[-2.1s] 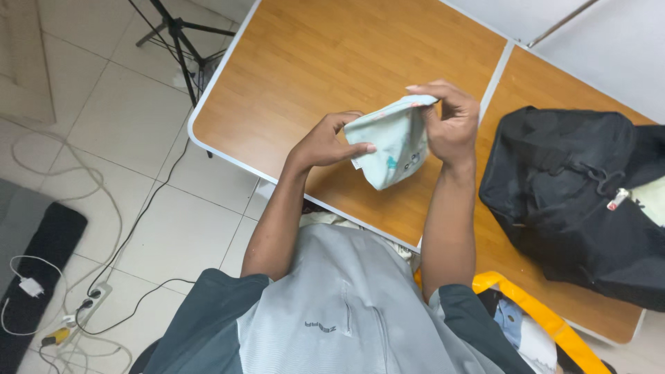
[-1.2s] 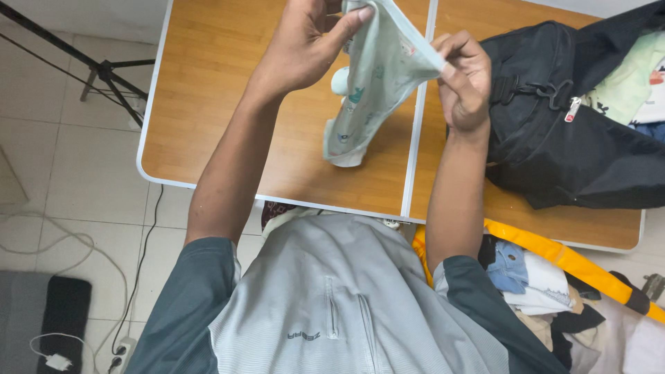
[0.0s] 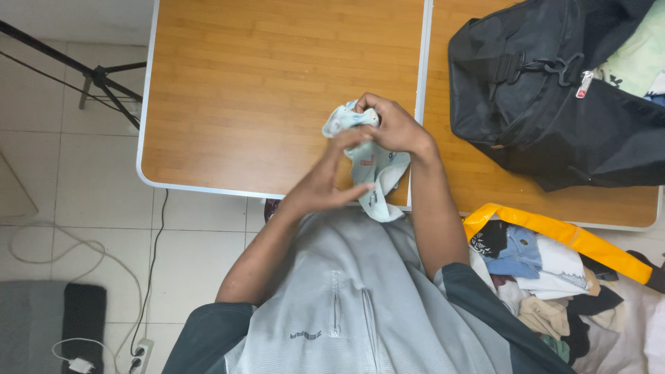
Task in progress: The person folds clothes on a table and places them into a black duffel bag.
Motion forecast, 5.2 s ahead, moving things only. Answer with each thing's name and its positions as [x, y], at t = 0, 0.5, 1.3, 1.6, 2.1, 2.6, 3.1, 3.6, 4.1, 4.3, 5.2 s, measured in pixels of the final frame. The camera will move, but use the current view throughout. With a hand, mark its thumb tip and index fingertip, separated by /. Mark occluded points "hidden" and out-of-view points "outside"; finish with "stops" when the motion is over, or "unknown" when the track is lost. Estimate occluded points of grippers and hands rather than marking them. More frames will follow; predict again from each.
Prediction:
mint green printed baby shirt: [370, 161] [371, 152] [376, 153] [337, 140] [338, 138] [332, 130] [349, 160] [334, 127] [348, 156] [324, 117] [313, 104]
left hand: [371, 187]/[363, 136] [341, 152]/[341, 129] [282, 128]/[274, 109] [281, 78]/[277, 57] [278, 72]/[276, 58] [395, 124]/[380, 88] [386, 95]/[394, 87] [298, 84]/[302, 73] [193, 109]/[196, 92] [244, 16]/[245, 13] [381, 177]/[369, 156]
right hand: [358, 130]/[359, 116] [437, 119]/[456, 104] [508, 171]/[523, 158] [424, 85]/[432, 88] [412, 86]/[418, 87] [408, 74]/[406, 80] [387, 116]/[381, 82] [422, 153]/[417, 134] [509, 152]/[504, 147] [424, 64]/[423, 61] [386, 56]/[395, 47]

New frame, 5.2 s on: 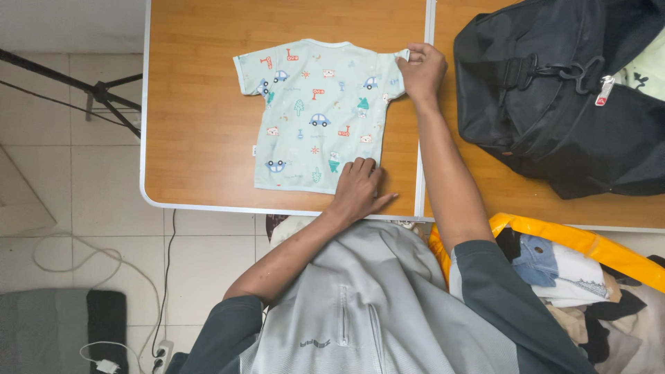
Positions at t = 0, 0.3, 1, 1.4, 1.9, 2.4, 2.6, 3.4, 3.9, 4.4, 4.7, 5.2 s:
mint green printed baby shirt: [320, 116] [318, 117] [310, 120] [311, 118] [346, 126] [344, 123] [344, 124] [338, 125] [344, 121] [355, 124] stops
left hand: [394, 196]/[381, 173] [385, 191]/[368, 185] [340, 182]/[337, 190] [348, 184]/[336, 196] [381, 189]/[374, 208] [381, 187]/[379, 204] [378, 193]/[371, 208] [282, 87]/[272, 98] [318, 80]/[308, 77] [351, 108]/[341, 78] [336, 92]/[330, 69] [308, 155]/[290, 153]
right hand: [399, 58]/[409, 47] [371, 49]/[383, 39] [341, 58]/[347, 43] [353, 88]/[348, 73] [386, 103]/[382, 85] [382, 82]/[382, 74] [365, 99]/[367, 85] [351, 119]/[347, 108] [344, 81]/[342, 81] [355, 67]/[349, 73] [344, 92]/[343, 77] [365, 73]/[372, 63]

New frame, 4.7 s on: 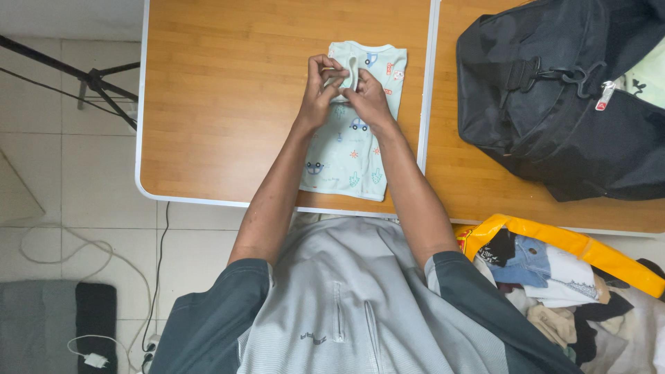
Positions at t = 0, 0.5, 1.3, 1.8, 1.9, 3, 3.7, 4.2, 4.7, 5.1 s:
mint green printed baby shirt: [351, 123] [355, 123] [357, 129] [361, 130] [362, 129] [365, 134] [358, 148] [355, 136] [356, 136] [372, 96]
left hand: [337, 90]/[331, 66] [308, 155]/[289, 152] [333, 198]/[334, 197] [339, 198]/[336, 186] [313, 195]/[325, 181] [320, 156]/[323, 160] [334, 145]/[329, 133] [324, 117]/[316, 106] [331, 114]/[322, 96] [337, 105]/[337, 89]
right hand: [345, 90]/[345, 74] [367, 70]/[374, 60] [365, 67]/[373, 55] [389, 96]/[388, 85] [391, 129]/[389, 118] [384, 180]/[377, 170] [393, 141]/[389, 133] [388, 122]/[394, 118] [386, 123]/[390, 116] [409, 102]/[412, 94]

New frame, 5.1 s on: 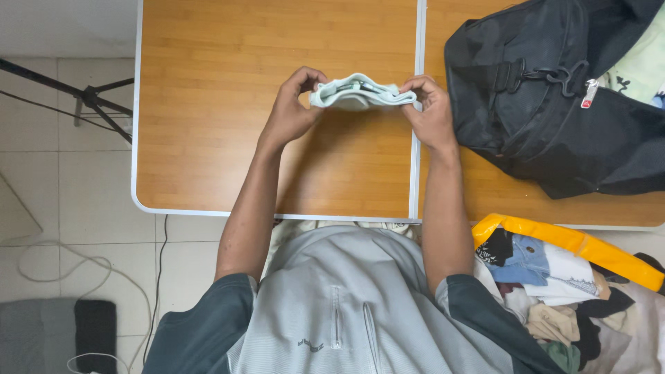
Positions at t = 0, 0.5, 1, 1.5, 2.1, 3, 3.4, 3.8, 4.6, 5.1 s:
mint green printed baby shirt: [362, 96] [347, 120] [361, 153] [357, 146] [356, 145] [357, 147] [355, 151] [356, 164] [342, 179] [338, 184]
left hand: [329, 106]/[327, 90] [324, 166]/[327, 156] [347, 160]/[356, 147] [344, 146]/[342, 134] [354, 169]/[345, 144] [341, 160]/[327, 134] [341, 177]/[320, 156] [336, 173]/[310, 157] [324, 176]/[334, 159] [334, 182]/[334, 163]
right hand: [399, 101]/[401, 92] [394, 153]/[387, 141] [383, 149]/[392, 127] [354, 187]/[352, 157] [365, 153]/[383, 123] [385, 153]/[401, 129] [376, 167]/[392, 151] [373, 175]/[375, 164] [370, 174]/[365, 159] [576, 95]/outside

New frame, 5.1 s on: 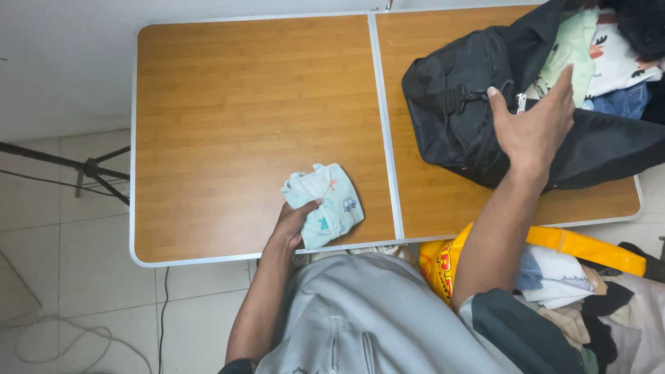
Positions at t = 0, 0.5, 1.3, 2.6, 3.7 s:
mint green printed baby shirt: [325, 205] [320, 202] [293, 191] [444, 110] [420, 164]
black duffel bag: [545, 109] [551, 104] [482, 117] [415, 139] [412, 140]
left hand: [321, 202]/[320, 188] [314, 200]/[313, 181] [288, 192]/[280, 167] [457, 119]/[448, 91] [420, 201]/[440, 184]
right hand: [496, 95]/[562, 67] [480, 108]/[508, 110] [384, 138]/[406, 127] [431, 229]/[432, 217] [445, 237]/[443, 224]

